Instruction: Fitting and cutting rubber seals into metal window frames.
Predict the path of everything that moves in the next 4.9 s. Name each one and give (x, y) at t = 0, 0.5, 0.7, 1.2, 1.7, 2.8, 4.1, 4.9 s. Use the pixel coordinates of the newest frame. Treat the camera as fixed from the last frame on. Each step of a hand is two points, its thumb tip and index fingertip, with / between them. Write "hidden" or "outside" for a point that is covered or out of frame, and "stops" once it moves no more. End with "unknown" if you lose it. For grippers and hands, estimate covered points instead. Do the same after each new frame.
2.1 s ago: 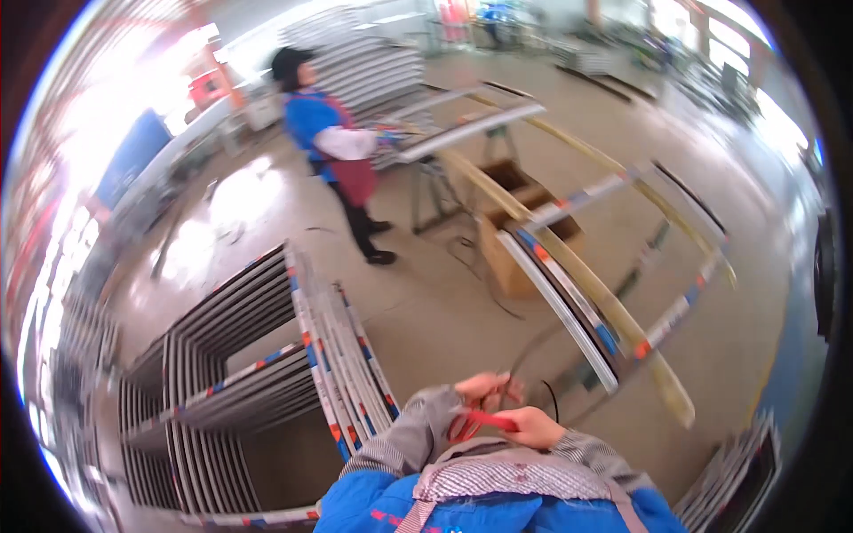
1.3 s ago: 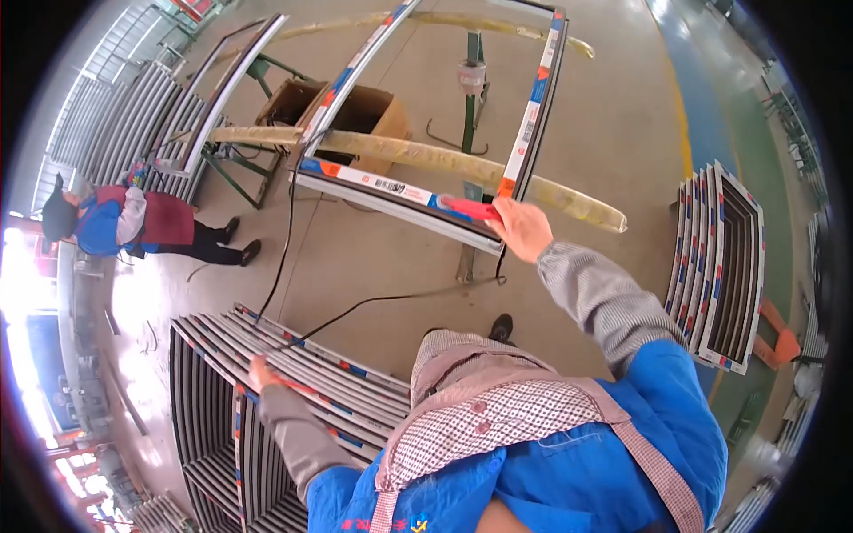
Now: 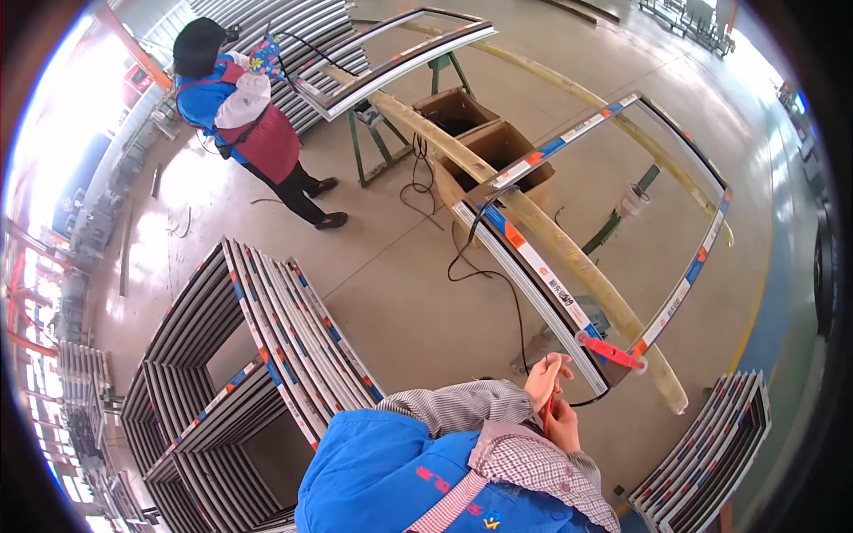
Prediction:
orange-handled scissors: (548, 410) (563, 433) (573, 453) (570, 435) (572, 430) (599, 450) (596, 449) (587, 450)
black rubber seal strip: (516, 304) (543, 353) (560, 390) (554, 381) (561, 380) (573, 385) (570, 390) (564, 401)
left hand: (558, 358)/(569, 360) (556, 407)/(563, 402) (554, 397)/(552, 398) (585, 406)/(579, 408) (583, 411)/(582, 412) (591, 409)/(595, 404) (595, 407)/(598, 401) (568, 410)/(568, 406)
right hand: (540, 409)/(546, 410) (557, 431)/(560, 434) (573, 446)/(561, 457) (588, 428)/(561, 434) (590, 423)/(564, 427) (600, 444)/(587, 465) (599, 438)/(589, 460) (589, 451)/(597, 449)

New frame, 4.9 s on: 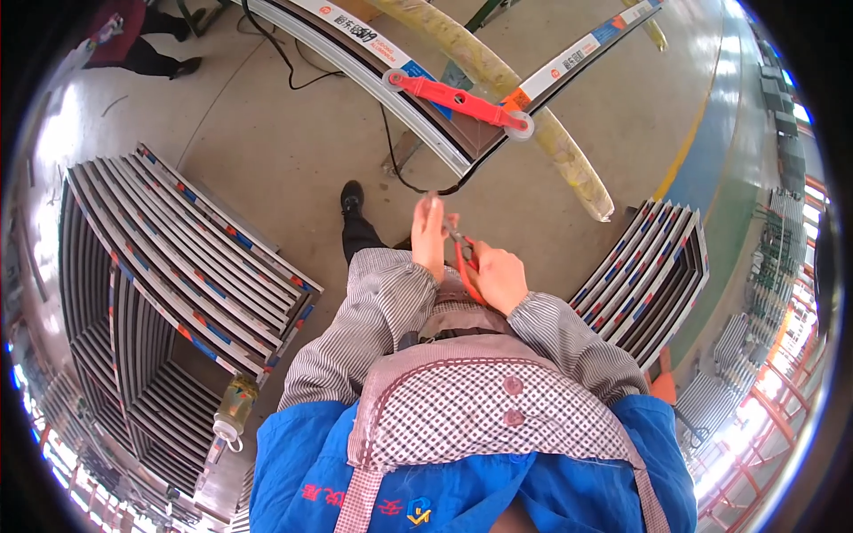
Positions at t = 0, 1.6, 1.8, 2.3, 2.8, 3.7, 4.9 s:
orange-handled scissors: (465, 260) (403, 194) (364, 184) (363, 172) (360, 204) (425, 236) (347, 119)
red seal roller tool: (458, 100) (458, 100) (458, 100) (458, 100) (458, 100) (458, 100) (461, 147)
black rubber seal strip: (416, 188) (442, 183) (448, 172) (444, 166) (435, 159) (418, 153) (311, 43)
left hand: (422, 201)/(426, 195) (431, 191)/(420, 185) (434, 170)/(426, 158) (433, 159)/(424, 146) (418, 163)/(407, 156) (437, 164)/(433, 174) (339, 50)/(334, 52)
right hand: (467, 260)/(482, 258) (465, 174)/(460, 189) (459, 185)/(456, 193) (455, 172)/(455, 184) (463, 182)/(461, 195) (523, 154)/(525, 152) (499, 165)/(466, 145)

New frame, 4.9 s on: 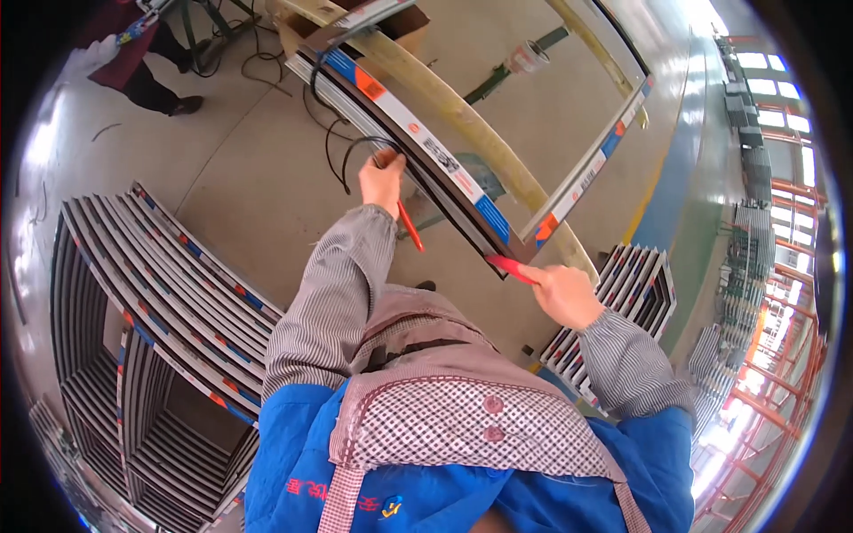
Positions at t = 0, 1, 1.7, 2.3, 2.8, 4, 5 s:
orange-handled scissors: (409, 224) (273, 96) (288, 98) (280, 156) (286, 145) (262, 92) outside
red seal roller tool: (517, 270) (413, 161) (325, 71) (478, 353) (433, 341) (411, 337) (403, 231)
black rubber seal strip: (373, 140) (277, 56) (301, 63) (306, 118) (311, 119) (338, 69) (244, 16)
metal window frame with labelled tape: (486, 120) (486, 120) (486, 120) (469, 84) (493, 107) (496, 91) (393, 55)
left hand: (403, 155)/(395, 155) (263, 48)/(264, 45) (298, 47)/(294, 52) (305, 91)/(306, 100) (308, 85)/(303, 91) (320, 67)/(318, 74) outside
right hand: (541, 284)/(519, 267) (439, 172)/(416, 152) (336, 67)/(328, 61) (472, 369)/(483, 362) (417, 353)/(421, 350) (407, 325)/(399, 323) (371, 217)/(369, 221)

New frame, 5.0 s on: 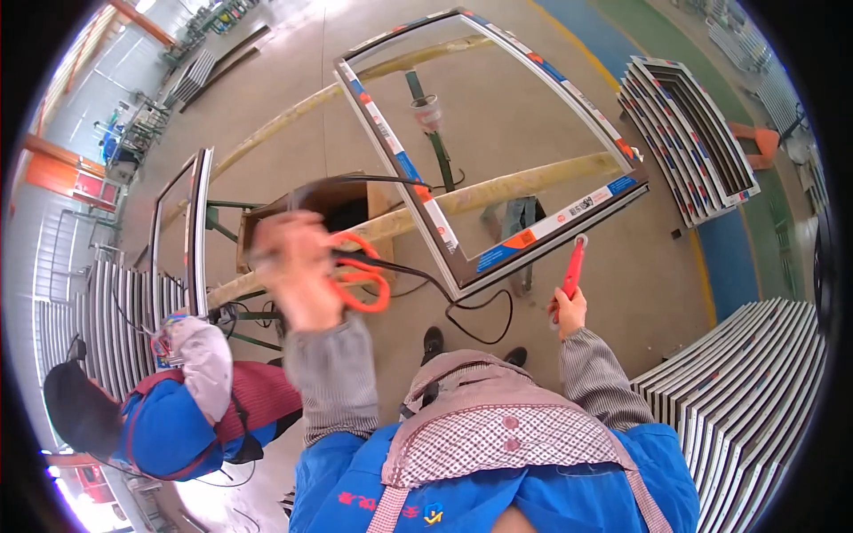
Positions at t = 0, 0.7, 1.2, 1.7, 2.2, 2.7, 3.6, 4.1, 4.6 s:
orange-handled scissors: (349, 269) (352, 340) (436, 364) (420, 341) (415, 334) (420, 330) (437, 358) stops
red seal roller tool: (573, 272) (466, 239) (476, 242) stops
black rubber seal strip: (413, 273) (405, 303) (420, 275) (428, 286) (417, 292) (426, 289) (432, 292) stops
left hand: (282, 223)/(301, 225) (327, 295)/(327, 293) (435, 292)/(451, 296) (453, 312)/(455, 313) (453, 315)/(455, 315) (454, 322)/(456, 318) (457, 314)/(461, 310) stops
right hand: (557, 288)/(558, 291) (482, 248)/(486, 234) (429, 357)/(437, 359) (444, 329)/(410, 342) (441, 325)/(406, 330) (445, 322)/(411, 326) (442, 344)/(420, 367) (443, 339)/(427, 361) (442, 341)/(432, 364)

